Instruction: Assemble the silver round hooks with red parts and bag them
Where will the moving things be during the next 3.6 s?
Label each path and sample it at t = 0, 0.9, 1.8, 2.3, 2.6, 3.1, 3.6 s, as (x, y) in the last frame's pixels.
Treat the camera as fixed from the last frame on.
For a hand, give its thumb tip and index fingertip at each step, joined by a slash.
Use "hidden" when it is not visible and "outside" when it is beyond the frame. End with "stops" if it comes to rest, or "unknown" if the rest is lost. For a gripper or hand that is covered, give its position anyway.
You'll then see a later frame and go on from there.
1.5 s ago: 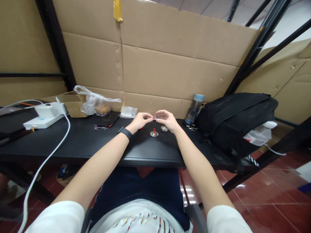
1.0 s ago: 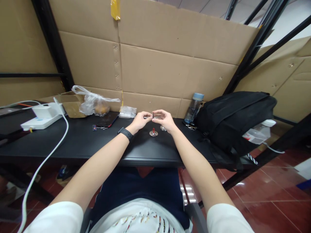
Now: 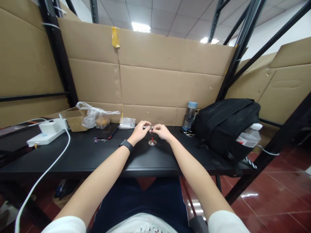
silver round hook with red part: (152, 142) (151, 143) (151, 128) (150, 128) (151, 128) (152, 127) (154, 126)
small red hook part: (152, 130) (146, 133) (148, 127) hidden hidden hidden (152, 126)
left hand: (150, 128)/(151, 127) (148, 132)/(147, 133) (150, 128)/(150, 128) (149, 128)/(149, 128) (150, 128)/(150, 129) (150, 128)/(150, 129) (124, 127)/(125, 126)
right hand: (153, 131)/(153, 133) (152, 142)/(151, 142) (151, 127)/(152, 127) (150, 129)/(149, 124) (150, 129)/(150, 124) (149, 133)/(149, 124) (151, 131)/(152, 123)

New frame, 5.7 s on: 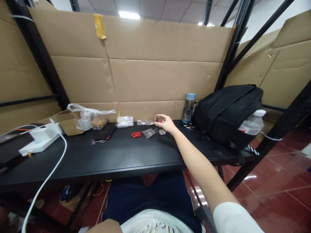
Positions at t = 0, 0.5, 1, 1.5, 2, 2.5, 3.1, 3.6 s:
silver round hook with red part: (158, 119) (158, 120) (159, 120) (161, 126) (160, 136) (155, 134) stops
silver round hook base: (157, 119) (157, 120) (158, 120) (160, 126) (158, 136) (154, 134) stops
small clear plastic bag: (149, 133) (149, 133) (152, 135) (156, 137) (155, 137) (152, 136) stops
right hand: (155, 124)/(155, 117) (155, 124)/(155, 117) (156, 124)/(156, 117) (158, 134)/(157, 128) (159, 144)/(160, 139) (154, 142)/(156, 138) (156, 140)/(154, 137) (153, 139)/(154, 134)

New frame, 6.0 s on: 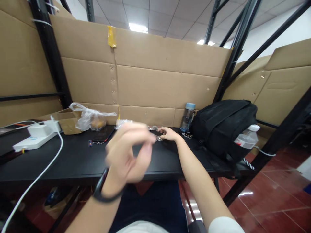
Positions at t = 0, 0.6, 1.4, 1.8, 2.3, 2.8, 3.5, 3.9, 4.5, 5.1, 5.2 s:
silver round hook base: (162, 133) (161, 135) (161, 135) (163, 133) (152, 127) (148, 128) (147, 129) (146, 131) (145, 147) stops
small red hook part: hidden hidden hidden (144, 133) (147, 129) (146, 128) (148, 129) (148, 131) (146, 143) stops
left hand: (151, 128)/(155, 126) (140, 137)/(138, 138) (139, 133)/(140, 134) (146, 136)/(146, 135) (147, 129)/(147, 130) (146, 129)/(147, 129) (147, 130)/(148, 130) (145, 126)/(147, 127) (146, 145)/(146, 144) (140, 136)/(146, 132) (142, 137)/(146, 133)
right hand: (160, 137)/(158, 131) (160, 142)/(157, 136) (160, 142)/(158, 135) (163, 139)/(159, 133) (151, 132)/(151, 123) (147, 134)/(150, 128) (148, 130)/(149, 131) (149, 131)/(149, 133) (155, 133)/(153, 132) (152, 136)/(151, 136) (152, 135)/(151, 135)

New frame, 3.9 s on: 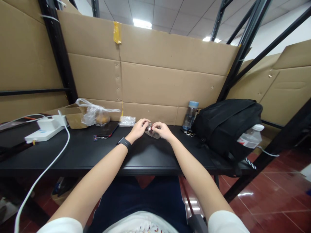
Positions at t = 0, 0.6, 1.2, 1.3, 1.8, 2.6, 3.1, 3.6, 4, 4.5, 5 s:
silver round hook with red part: hidden hidden hidden hidden (153, 128) (151, 127) (151, 126) (161, 123) stops
silver round hook base: hidden hidden hidden hidden (152, 128) (151, 127) (150, 126) (160, 123) stops
silver round hook base: (149, 128) (147, 144) stops
small clear plastic bag: (154, 135) (155, 134) (151, 132) (151, 131) (152, 129) (150, 130) (150, 126) (161, 124) stops
small red hook part: (151, 129) (149, 140) stops
left hand: (149, 123)/(151, 124) (149, 142)/(148, 141) (143, 133)/(149, 130) (145, 134)/(149, 130) (147, 130)/(147, 128) (146, 133)/(148, 134) (146, 125)/(147, 125) (136, 132)/(137, 131) (130, 127)/(132, 123) (125, 119)/(125, 120) (149, 130)/(150, 129)
right hand: (152, 128)/(152, 130) (158, 131)/(155, 130) (154, 133)/(154, 133) (154, 132)/(154, 133) (157, 131)/(156, 131) (155, 132)/(153, 133) (154, 127)/(154, 127) (164, 122)/(165, 122) (164, 125)/(165, 124) (171, 127)/(171, 126) (161, 136)/(160, 131)

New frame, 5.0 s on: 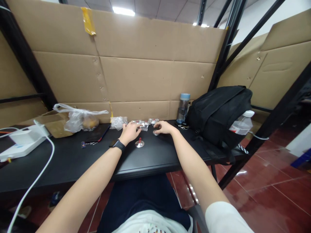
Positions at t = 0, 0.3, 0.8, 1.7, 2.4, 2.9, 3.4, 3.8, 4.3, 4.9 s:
silver round hook base: (156, 131) (156, 131) (156, 130) (154, 127) (141, 124) (140, 125) (141, 127) (143, 127) (145, 133) (150, 139)
small red hook part: hidden hidden hidden hidden (139, 125) (139, 125) (141, 127) (144, 128) (147, 131) (151, 135)
left hand: (141, 129)/(143, 127) (141, 144)/(142, 140) (141, 140)/(141, 139) (134, 134)/(134, 135) (141, 125)/(140, 125) (140, 126)/(140, 125) (140, 127)/(140, 127) (141, 124)/(142, 123) (143, 129)/(145, 127) (141, 143)/(143, 141)
right hand: (155, 133)/(154, 128) (156, 136)/(154, 131) (157, 135)/(154, 129) (152, 132)/(151, 127) (140, 131)/(142, 122) (140, 131)/(141, 123) (142, 129)/(142, 129) (145, 128)/(145, 130) (149, 130)/(149, 131) (152, 140)/(150, 139)

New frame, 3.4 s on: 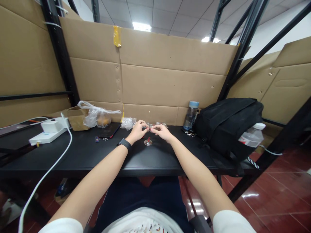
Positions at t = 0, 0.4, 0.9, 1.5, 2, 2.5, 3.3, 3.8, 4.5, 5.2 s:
silver round hook base: (148, 142) (148, 142) (148, 142) (147, 145) (144, 144) (148, 134) (150, 128) (158, 125) (161, 125) (161, 129)
silver round hook base: (150, 129) (151, 129) (153, 135) (157, 142) (157, 142) (154, 134) (152, 128) (159, 125) (162, 125) (162, 129)
small clear plastic bag: (151, 129) (151, 129) (151, 129) (151, 129) (151, 129) (151, 129) (151, 129) (151, 129) (151, 132) (153, 135)
small red hook part: (149, 138) (149, 138) (149, 138) (148, 140) (144, 141) (146, 134) (148, 128) hidden hidden hidden
small red hook part: (150, 129) (153, 130) (155, 133) (158, 138) (158, 138) (156, 134) (153, 129) (158, 127) (163, 126) (163, 129)
left hand: (149, 129)/(149, 129) (150, 126)/(151, 125) (151, 131)/(153, 130) (149, 144)/(151, 143) (144, 143)/(146, 144) (148, 132)/(148, 134) (150, 126)/(150, 126) (145, 130)/(145, 122) (154, 137)/(155, 134) (149, 137)/(153, 140)
right hand: (151, 130)/(151, 131) (153, 131)/(153, 132) (156, 132)/(156, 134) (159, 142)/(157, 141) (159, 141)/(158, 142) (156, 133)/(156, 134) (152, 127)/(151, 123) (160, 122)/(160, 118) (161, 123)/(162, 119) (158, 135)/(157, 128)

